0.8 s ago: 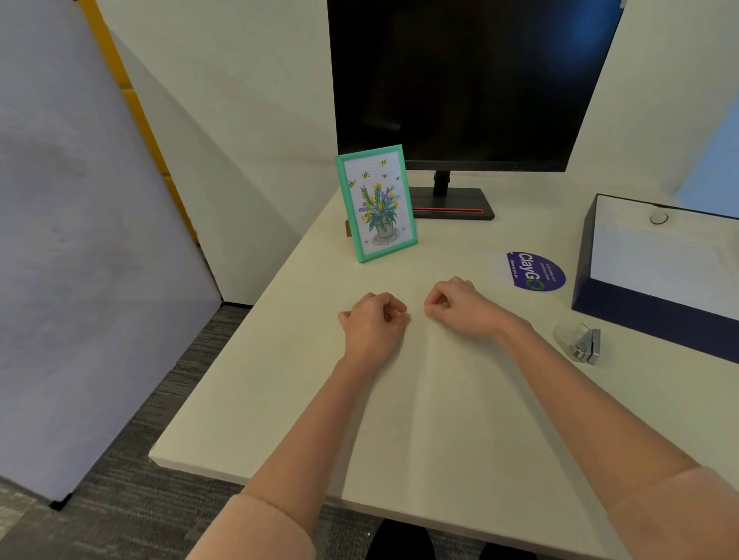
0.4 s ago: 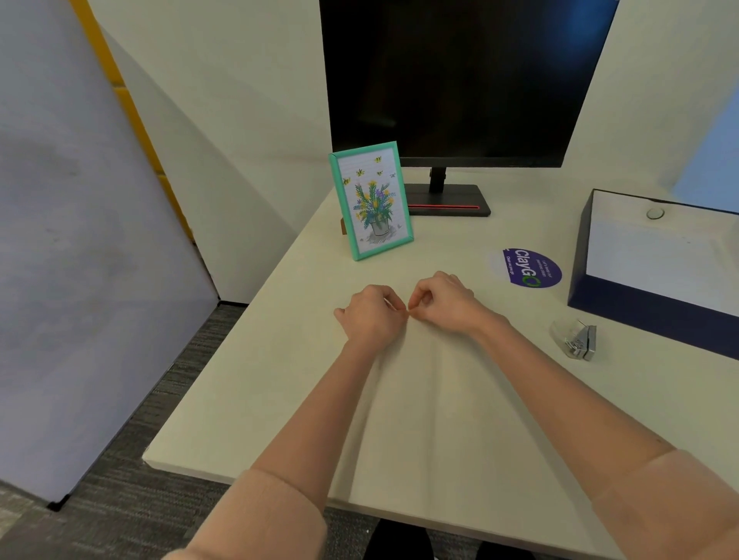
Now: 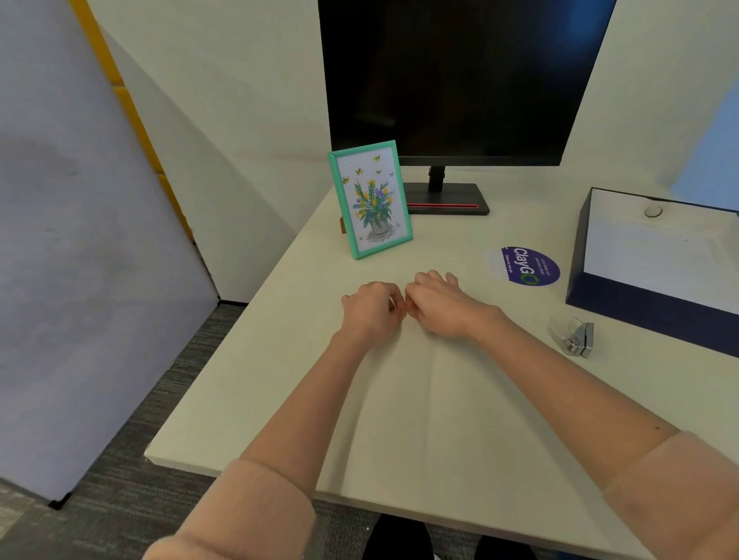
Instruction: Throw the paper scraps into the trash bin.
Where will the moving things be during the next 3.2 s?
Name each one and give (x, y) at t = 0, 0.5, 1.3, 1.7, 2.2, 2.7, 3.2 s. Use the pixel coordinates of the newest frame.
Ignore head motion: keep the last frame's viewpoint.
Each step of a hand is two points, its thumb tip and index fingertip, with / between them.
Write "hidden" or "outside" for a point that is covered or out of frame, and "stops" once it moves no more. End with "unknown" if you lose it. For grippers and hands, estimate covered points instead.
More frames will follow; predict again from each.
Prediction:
left hand: (398, 303)/(400, 306) (387, 293)/(383, 301) outside outside outside outside outside
right hand: (417, 302)/(413, 308) (428, 306)/(431, 310) outside outside outside outside outside

